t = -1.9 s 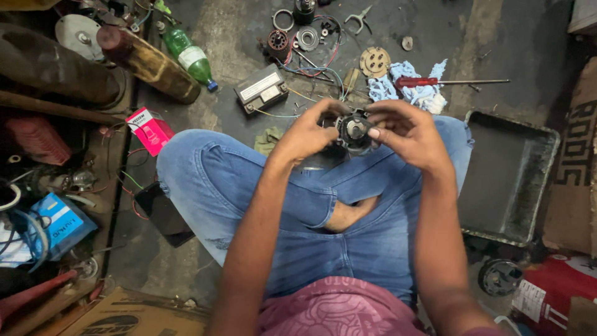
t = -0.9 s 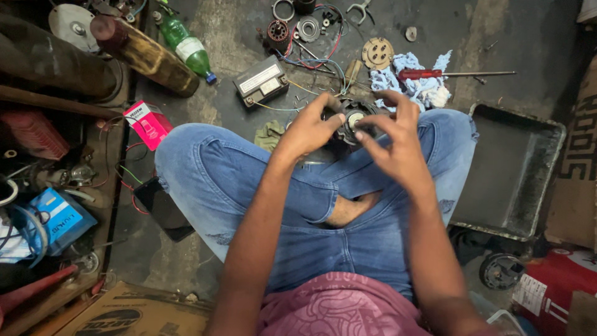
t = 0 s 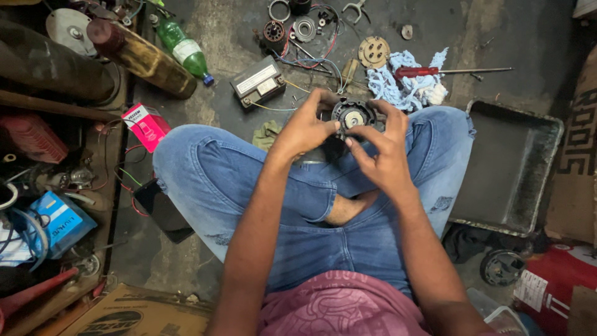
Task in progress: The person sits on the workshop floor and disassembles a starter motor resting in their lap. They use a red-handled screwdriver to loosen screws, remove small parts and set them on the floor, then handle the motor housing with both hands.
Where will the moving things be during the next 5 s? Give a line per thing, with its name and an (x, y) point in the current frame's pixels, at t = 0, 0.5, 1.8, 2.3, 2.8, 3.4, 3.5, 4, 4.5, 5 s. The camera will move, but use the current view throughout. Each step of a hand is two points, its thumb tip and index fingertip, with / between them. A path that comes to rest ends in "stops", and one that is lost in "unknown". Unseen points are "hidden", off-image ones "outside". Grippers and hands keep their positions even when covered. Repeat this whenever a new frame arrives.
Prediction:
left hand: (337, 124)/(337, 100) (341, 109)/(344, 94) (339, 110)/(337, 99) (344, 104)/(341, 96) (346, 103)/(343, 94) (349, 102)/(345, 93) (353, 104)/(349, 94) (358, 105)/(355, 94) (359, 104)/(356, 93) (352, 106)/(350, 89)
right hand: (349, 143)/(353, 130) (346, 139)/(354, 131) (346, 142)/(352, 132) (345, 141)/(350, 130) (346, 138)/(351, 120) (385, 121)/(391, 107) (388, 118)/(392, 109) (368, 119)/(377, 110) (367, 117)/(375, 109) (362, 113)/(368, 100)

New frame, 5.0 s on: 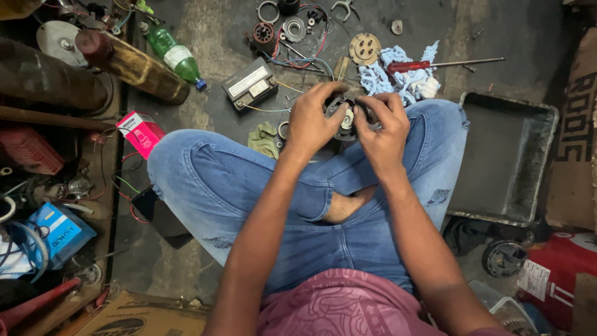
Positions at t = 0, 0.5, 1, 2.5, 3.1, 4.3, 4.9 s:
left hand: (346, 104)/(344, 88) (340, 106)/(334, 90) (341, 106)/(335, 95) (338, 114)/(338, 114) (329, 114)/(326, 109) (331, 110)/(335, 99) (332, 115)/(332, 113)
right hand: (357, 111)/(362, 98) (354, 110)/(357, 98) (354, 111)/(358, 92) (364, 100)/(370, 78) (379, 110)/(377, 101) (366, 103)/(368, 99) (342, 108)/(342, 95)

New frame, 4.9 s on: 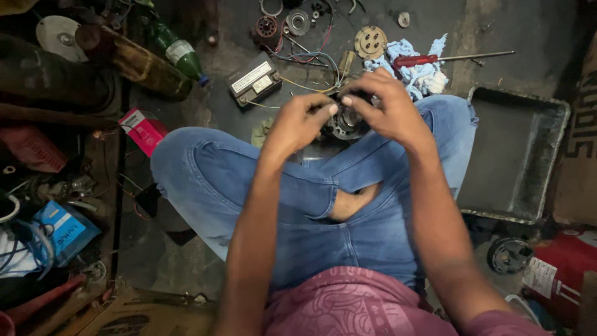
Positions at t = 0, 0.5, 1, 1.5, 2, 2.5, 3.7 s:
left hand: (336, 111)/(336, 108) (337, 110)/(331, 107) (340, 115)/(328, 103) (332, 107)/(328, 96) (334, 104)/(334, 92) (333, 114)/(335, 92) (341, 126)/(335, 90)
right hand: (346, 104)/(347, 90) (369, 111)/(373, 81) (363, 126)/(368, 93) (364, 123)/(369, 106) (346, 137)/(347, 124) (346, 140)/(344, 126) (354, 141)/(360, 120)

